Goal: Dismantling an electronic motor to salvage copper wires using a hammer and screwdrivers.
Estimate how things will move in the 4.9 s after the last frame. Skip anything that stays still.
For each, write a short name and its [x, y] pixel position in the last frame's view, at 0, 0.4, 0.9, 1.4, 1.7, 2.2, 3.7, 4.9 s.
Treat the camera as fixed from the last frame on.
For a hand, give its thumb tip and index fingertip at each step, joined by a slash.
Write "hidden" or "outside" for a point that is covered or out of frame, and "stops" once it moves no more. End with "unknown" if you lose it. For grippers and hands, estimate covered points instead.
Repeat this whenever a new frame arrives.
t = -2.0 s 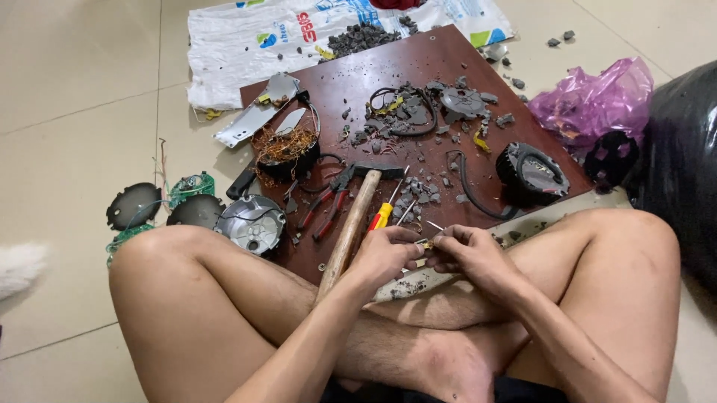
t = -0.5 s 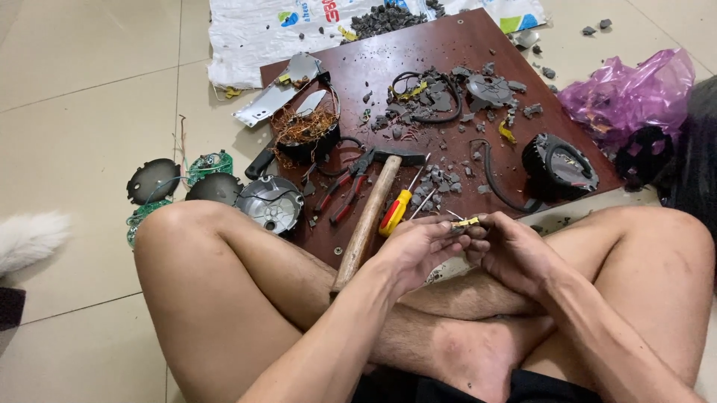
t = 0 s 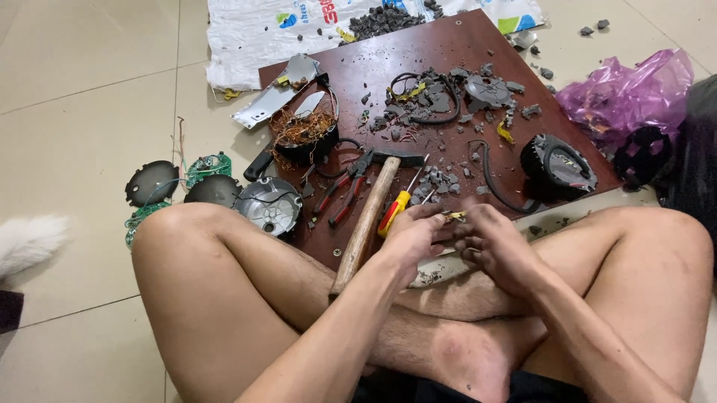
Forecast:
small wire-wound coil component: [453, 218] [446, 225] [447, 210] [446, 227] [452, 230] [433, 211] [440, 200] [448, 219]
blue and orange screwdriver: hidden hidden hidden [483, 216] [478, 217] [471, 219] [494, 174] [513, 173]
left hand: [439, 219]/[437, 208] [435, 229]/[434, 214] [395, 220]/[388, 209] [423, 228]/[423, 216] [437, 229]/[445, 226] [440, 223]/[436, 213] [446, 207]/[434, 197] [440, 215]/[432, 213]
right hand: [466, 204]/[465, 212] [452, 221]/[454, 225] [443, 216]/[449, 210] [482, 224]/[504, 204] [490, 220]/[491, 200] [490, 217]/[481, 194] [487, 197]/[491, 196] [473, 190]/[482, 194]

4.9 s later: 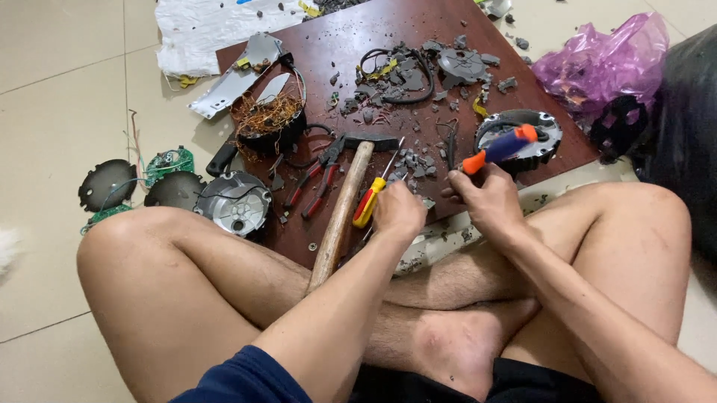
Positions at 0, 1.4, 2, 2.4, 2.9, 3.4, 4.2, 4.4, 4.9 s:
small wire-wound coil component: [427, 204] hidden hidden hidden [421, 199] [421, 199] [418, 201] [412, 193] [416, 212]
wooden-handled hammer: [346, 201] [408, 182] [429, 139] [405, 96] [350, 161] [340, 182] stops
blue and orange screwdriver: [490, 154] [453, 175] [454, 167] [454, 161] [465, 160] [455, 163] stops
left hand: [418, 201]/[410, 199] [396, 243]/[380, 270] [415, 228]/[395, 256] [401, 177]/[404, 216] [350, 178]/[331, 170] [401, 201]/[391, 188] [417, 206]/[408, 195] [405, 190]/[402, 193] [412, 199]/[408, 206]
right hand: [449, 175]/[459, 177] [434, 207]/[441, 196] [431, 203]/[435, 200] [439, 209]/[444, 202] [445, 193]/[459, 190] [423, 205]/[428, 195] [428, 195]/[427, 204] [434, 180]/[434, 185] [416, 213]/[421, 208]

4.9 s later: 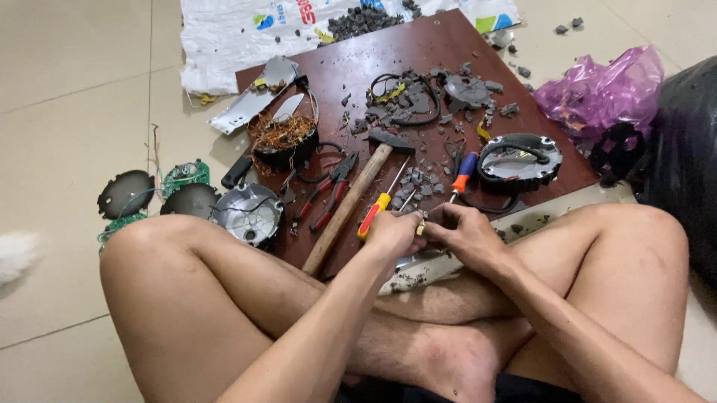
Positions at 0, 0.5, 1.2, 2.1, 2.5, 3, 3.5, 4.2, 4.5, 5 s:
strip of yellow tape: hidden hidden hidden [433, 225] [430, 227] [426, 229] [445, 193] stops
left hand: [418, 216]/[414, 223] [414, 217]/[415, 230] [417, 226]/[410, 214] [416, 218]/[422, 227] [421, 216]/[426, 225] [417, 220]/[414, 222] [406, 212]/[417, 216] [418, 221]/[416, 217] [422, 222]/[415, 215] [421, 233]/[417, 219]
right hand: [422, 229]/[427, 225] [425, 229]/[427, 231] [436, 213]/[417, 225] [442, 223]/[449, 228] [429, 218]/[432, 227] [431, 223]/[431, 234] [443, 207]/[456, 196] [433, 224]/[427, 220] [429, 224]/[430, 224] [433, 228]/[433, 230]

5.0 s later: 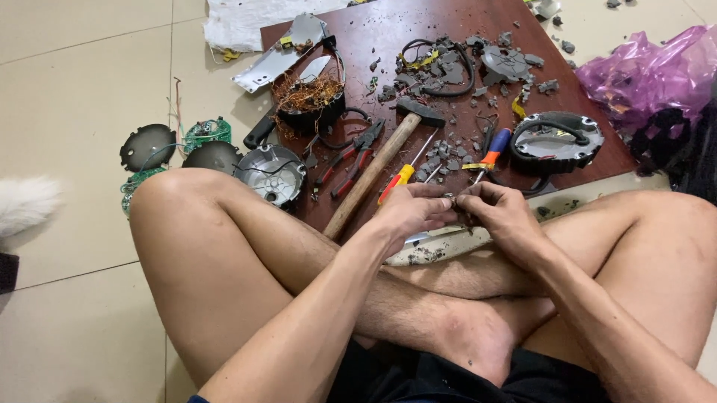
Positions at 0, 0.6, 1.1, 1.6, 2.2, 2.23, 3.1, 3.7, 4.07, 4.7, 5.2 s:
small wire-wound coil component: [453, 200] [456, 199] [463, 200] [466, 202] [450, 206] [449, 206] [435, 204] [406, 192] [418, 199] [406, 196] [396, 194]
thin copper wire strand: hidden hidden hidden hidden [463, 208] [463, 207] [456, 199] [497, 181] [461, 182] [349, 114] hidden
left hand: [447, 205]/[443, 192] [444, 199]/[447, 192] [454, 198]/[451, 190] [461, 203]/[451, 194] [447, 201]/[447, 192] [446, 201]/[446, 192] [430, 195]/[433, 189] [419, 190]/[414, 188] [417, 187]/[410, 187] [379, 169]/[374, 172] [390, 204]/[392, 184]
right hand: [460, 201]/[459, 203] [465, 196]/[462, 207] [474, 192]/[469, 199] [472, 192]/[468, 196] [489, 179]/[476, 185] [488, 178]/[475, 187] [465, 194]/[469, 202] [511, 177]/[514, 190] [458, 174]/[454, 186] [350, 100]/[361, 104] [397, 182]/[394, 190]

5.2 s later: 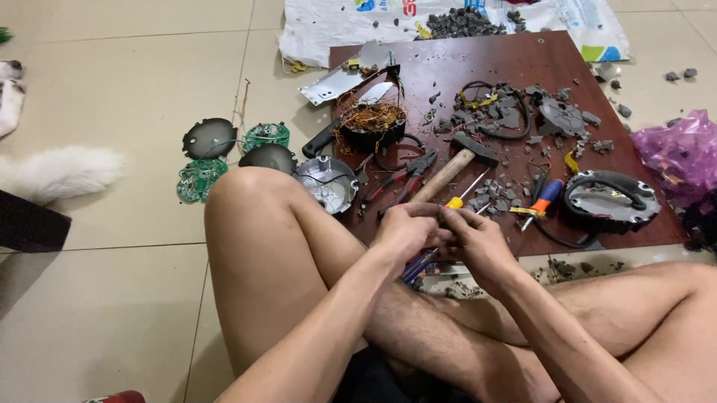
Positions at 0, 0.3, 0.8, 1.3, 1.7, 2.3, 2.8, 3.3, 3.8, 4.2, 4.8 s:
small wire-wound coil component: [441, 222] [465, 229] [467, 240] [472, 242] [468, 241] [466, 239] [469, 249] [467, 246] [467, 243] [466, 250] [478, 253]
left hand: [435, 230]/[438, 210] [426, 209]/[401, 206] [412, 175]/[401, 162] [463, 213]/[467, 203] [464, 251]/[465, 236] [462, 242]/[458, 239] [464, 245]/[462, 249] [462, 233]/[458, 240] [463, 233]/[458, 237] [463, 240]/[455, 247] [477, 255]/[461, 252]
right hand: [444, 210]/[438, 217] [468, 224]/[462, 230] [474, 237]/[467, 239] [480, 241]/[480, 238] [476, 247]/[478, 240] [473, 246]/[474, 235] [479, 249]/[478, 248] [479, 246]/[476, 241] [479, 242]/[479, 235] [475, 247]/[469, 250] [479, 250]/[470, 256]

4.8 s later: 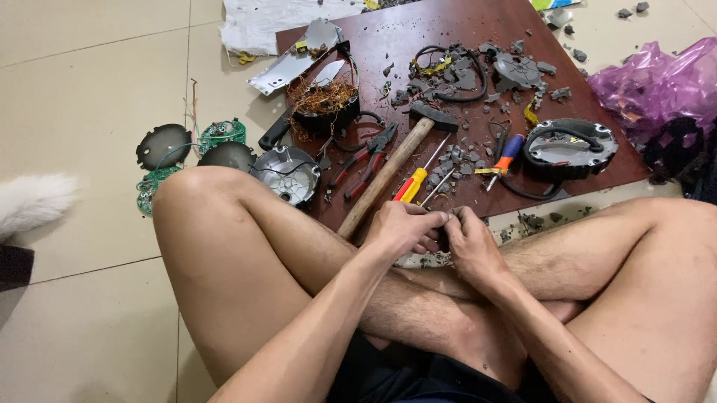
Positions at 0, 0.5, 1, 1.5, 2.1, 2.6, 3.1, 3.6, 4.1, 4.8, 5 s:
small wire-wound coil component: [446, 221] [441, 224] [435, 223] [445, 221] [437, 210] [431, 211] [432, 223] [440, 223] [424, 218] [418, 201] hidden
thin copper wire strand: hidden hidden hidden hidden hidden [442, 197] [444, 210] [455, 208] [449, 219] [433, 175] [384, 117]
left hand: [443, 222]/[431, 222] [438, 221]/[435, 218] [433, 216]/[429, 220] [444, 216]/[436, 216] [434, 206]/[430, 209] [423, 198]/[418, 211] [425, 200]/[424, 208] [445, 207]/[439, 214] [413, 200]/[418, 206] [411, 200]/[412, 206] [381, 174]/[383, 179]
right hand: [446, 218]/[440, 225] [459, 207]/[446, 213] [439, 210]/[435, 230] [443, 211]/[439, 233] [442, 204]/[438, 222] [446, 198]/[436, 218] [452, 205]/[449, 210] [447, 210]/[450, 209] [461, 212]/[463, 212] [432, 170]/[439, 169] [388, 111]/[396, 110]

